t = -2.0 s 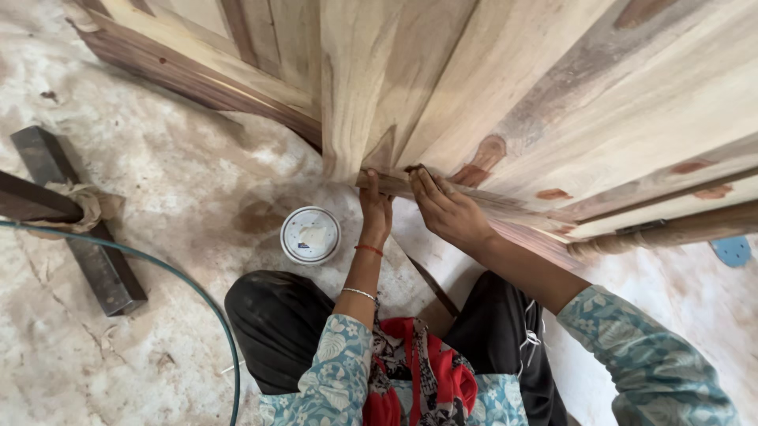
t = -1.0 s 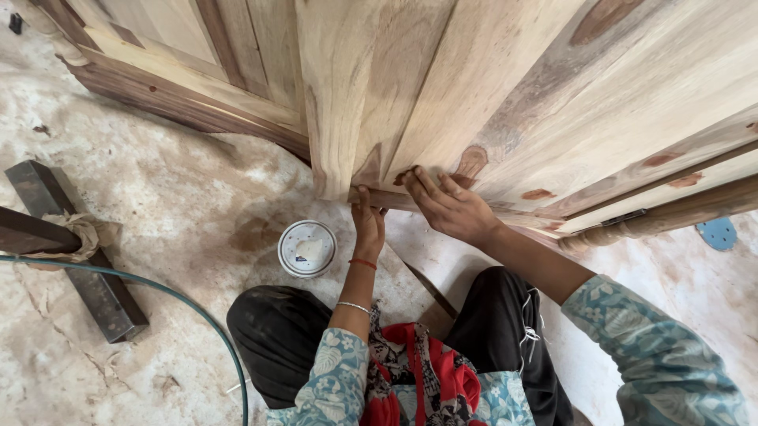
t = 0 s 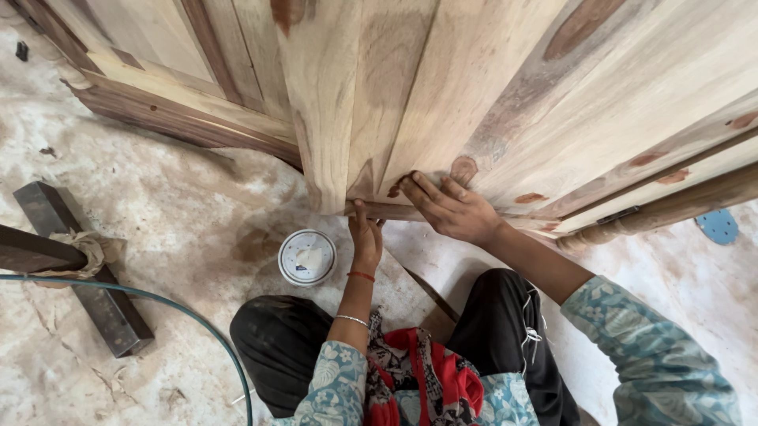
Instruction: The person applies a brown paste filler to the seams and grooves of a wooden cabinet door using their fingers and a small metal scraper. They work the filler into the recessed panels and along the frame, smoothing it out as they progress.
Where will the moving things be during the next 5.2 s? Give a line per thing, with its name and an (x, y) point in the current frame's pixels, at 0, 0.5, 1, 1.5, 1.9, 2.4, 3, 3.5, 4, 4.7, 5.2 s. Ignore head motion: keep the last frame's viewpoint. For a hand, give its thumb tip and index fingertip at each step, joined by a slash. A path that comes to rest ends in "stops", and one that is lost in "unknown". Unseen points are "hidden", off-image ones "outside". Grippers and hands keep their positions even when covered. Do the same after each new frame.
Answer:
small metal scraper: (405, 181) (407, 178) (413, 169) (412, 192) (395, 205) (389, 214) (390, 220) (461, 279) (459, 284) (519, 229) (525, 218)
wooden panelled cabinet door: (509, 115) (502, 114) (494, 114) (501, 113) (496, 112) (501, 112) (520, 111) (505, 105) (470, 107) (449, 99) (441, 108)
left hand: (357, 204)/(362, 193) (357, 207)/(358, 195) (355, 207)/(358, 194) (355, 204)/(362, 192) (352, 207)/(362, 193) (353, 206)/(369, 190) (359, 206)/(373, 197) (361, 209)/(365, 194) (365, 216)/(365, 207) (454, 209)/(448, 197) (455, 208)/(451, 199)
right hand: (429, 206)/(405, 184) (434, 203)/(409, 183) (439, 199)/(411, 180) (421, 189)/(417, 157) (403, 204)/(399, 176) (394, 212)/(391, 188) (399, 219)/(392, 196) (458, 280)/(451, 268) (459, 284)/(454, 282) (522, 239)/(521, 221) (525, 226)/(526, 204)

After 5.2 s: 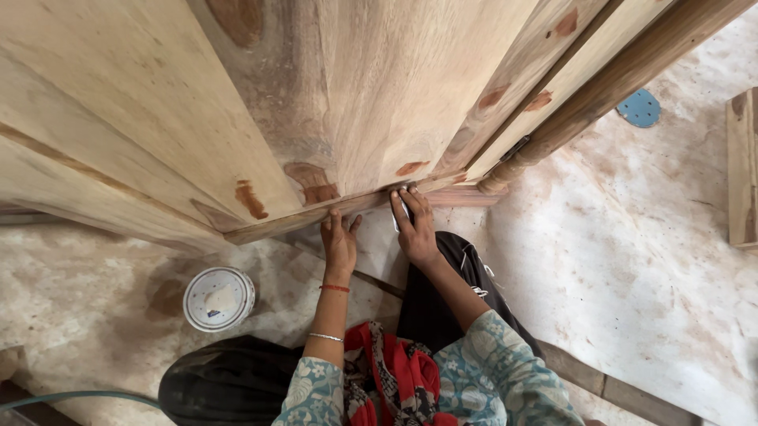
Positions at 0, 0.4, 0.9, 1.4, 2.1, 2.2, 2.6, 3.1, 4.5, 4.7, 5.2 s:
small metal scraper: (400, 206) (402, 214) (393, 206) (385, 206) (390, 208) (390, 206) (388, 206) (417, 217) (436, 207) (425, 212) (400, 233)
wooden panelled cabinet door: (284, 106) (283, 109) (282, 111) (271, 114) (270, 113) (270, 113) (266, 110) (251, 103) (212, 136) (210, 134) (297, 99)
left hand: (333, 212)/(335, 199) (334, 213)/(334, 197) (333, 214)/(339, 201) (332, 211)/(338, 203) (333, 213)/(336, 212) (334, 215)/(335, 210) (333, 213)/(336, 206) (342, 209)/(345, 199) (379, 206)/(381, 200) (377, 204)/(378, 201) (310, 226)/(309, 213)
right hand: (406, 212)/(394, 193) (410, 220)/(401, 215) (397, 207)/(389, 204) (384, 209)/(380, 200) (394, 210)/(388, 205) (391, 209)/(388, 202) (386, 207)/(388, 194) (418, 218)/(417, 206) (437, 211)/(440, 194) (425, 219)/(426, 198) (399, 238)/(400, 223)

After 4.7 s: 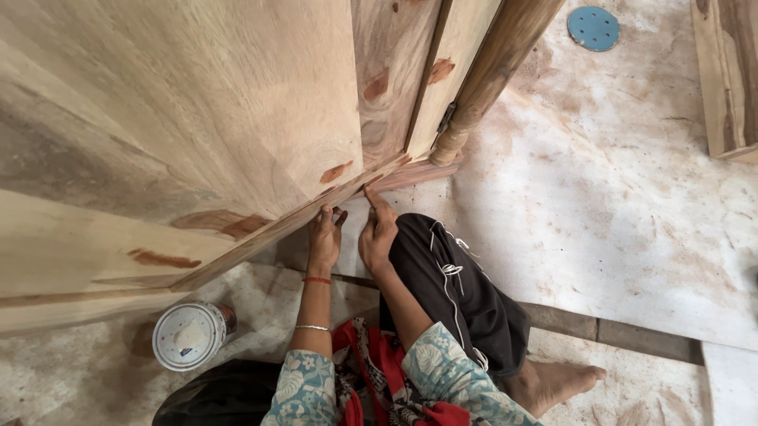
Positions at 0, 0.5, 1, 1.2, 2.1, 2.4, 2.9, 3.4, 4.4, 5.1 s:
small metal scraper: (372, 204) (362, 227) (238, 312) (185, 317) (157, 307) (154, 306) (159, 304) (167, 320) (175, 318) (176, 318)
wooden panelled cabinet door: (124, 178) (218, 112) (257, 98) (281, 77) (308, 71) (309, 75) (322, 71) (307, 71) (311, 78) (308, 81)
left hand: (327, 205)/(330, 200) (260, 244)/(261, 230) (147, 316)/(162, 295) (133, 312)/(146, 286) (120, 317)/(136, 290) (118, 318)/(136, 289) (131, 311)/(144, 285) stops
right hand: (375, 210)/(369, 189) (362, 232)/(359, 216) (246, 313)/(222, 305) (207, 326)/(173, 326) (188, 318)/(161, 314) (187, 312)/(150, 310) (189, 321)/(156, 313) (181, 317)/(150, 304) (198, 314)/(158, 300) (198, 311)/(159, 299)

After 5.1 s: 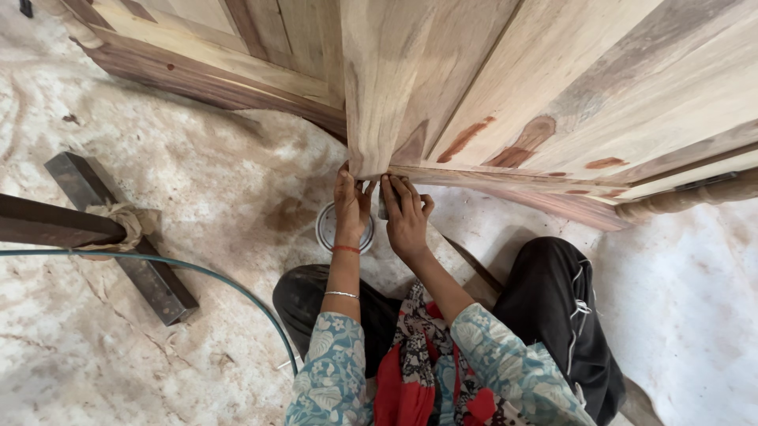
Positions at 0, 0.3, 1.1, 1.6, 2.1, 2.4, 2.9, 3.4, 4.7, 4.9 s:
small metal scraper: (384, 201) (385, 201) (419, 229) (445, 267) (458, 261) (464, 262) (520, 238) outside (713, 122) (704, 124)
wooden panelled cabinet door: (602, 73) (598, 71) (586, 75) (552, 93) (523, 94) (512, 100) (549, 95) (586, 89) (628, 110) (622, 115)
left hand: (344, 172)/(355, 158) (345, 172)/(353, 156) (345, 183)/(353, 167) (348, 187)/(356, 173) (352, 188)/(361, 175) (357, 192)/(363, 175) (390, 119)/(380, 97) unknown
right hand: (398, 206)/(387, 177) (398, 214)/(384, 183) (426, 240)/(414, 217) (447, 271)/(433, 257) (462, 258)/(453, 249) (468, 263)/(459, 252) (528, 239)/(510, 231) outside (685, 122)/(748, 67) (687, 127)/(719, 74)

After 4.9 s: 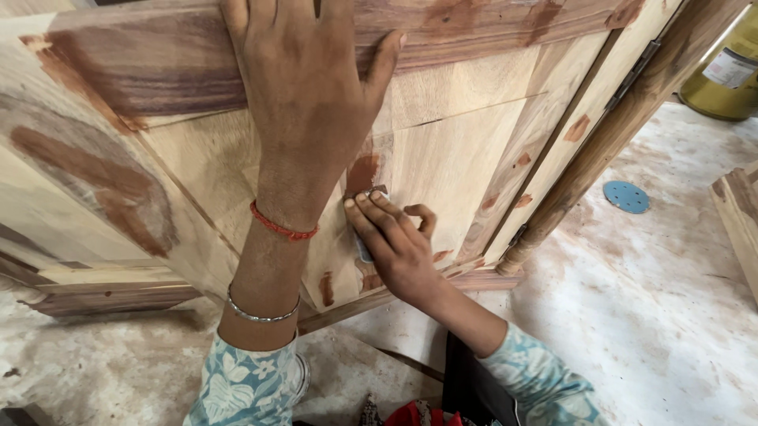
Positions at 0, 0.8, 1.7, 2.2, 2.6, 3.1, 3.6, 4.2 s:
small metal scraper: (366, 228) (365, 231) (410, 262) (371, 342) (381, 376) (392, 375) (383, 370) (332, 368)
round white tin lid: (300, 376) (300, 376) (300, 376) (300, 376) (271, 373) (281, 364) (271, 379) (239, 407)
wooden panelled cabinet door: (361, 222) (364, 223) (354, 210) (351, 198) stops
left hand: (394, 33)/outside (402, 30)/outside (344, 117)/(295, 55) (303, 356)/(262, 338) (310, 374)/(259, 355) (312, 374)/(264, 348) (296, 381)/(256, 354) (240, 417)/(235, 386)
right hand: (362, 232)/(352, 204) (361, 237)/(355, 201) (409, 266)/(400, 249) (385, 329)/(376, 330) (392, 364)/(383, 366) (402, 363)/(393, 366) (390, 361)/(378, 359) (332, 372)/(319, 362)

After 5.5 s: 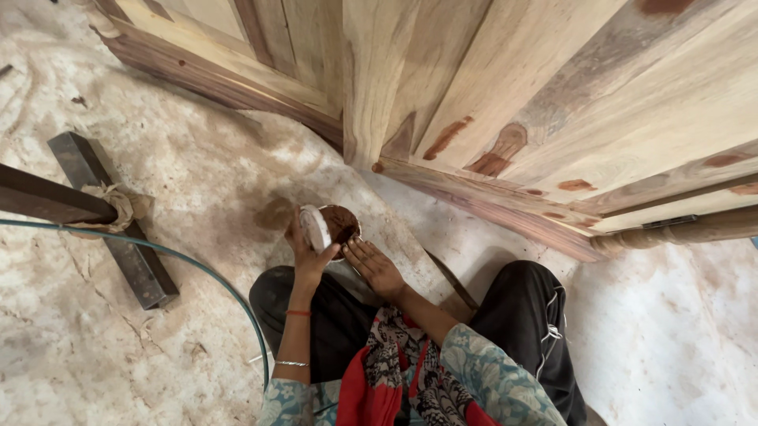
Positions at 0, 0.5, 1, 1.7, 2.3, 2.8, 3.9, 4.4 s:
small metal scraper: (353, 244) (355, 245) (356, 248) (405, 245) (380, 253) (367, 228) (389, 261) (349, 233)
round white tin lid: (314, 230) (322, 228) (328, 233) (329, 234) (326, 226) (320, 229) (302, 234) (281, 231)
left hand: (339, 247)/(297, 207) (348, 242)/(301, 203) (350, 243)/(305, 202) (350, 240)/(308, 202) (348, 238)/(307, 197) (343, 237)/(302, 198) (323, 238)/(292, 202) (273, 232)/(282, 211)
right hand: (355, 271)/(346, 248) (362, 266)/(349, 249) (363, 269)/(348, 250) (418, 244)/(407, 232) (382, 257)/(372, 249) (369, 229)/(363, 226) (394, 260)/(389, 253) (349, 240)/(344, 230)

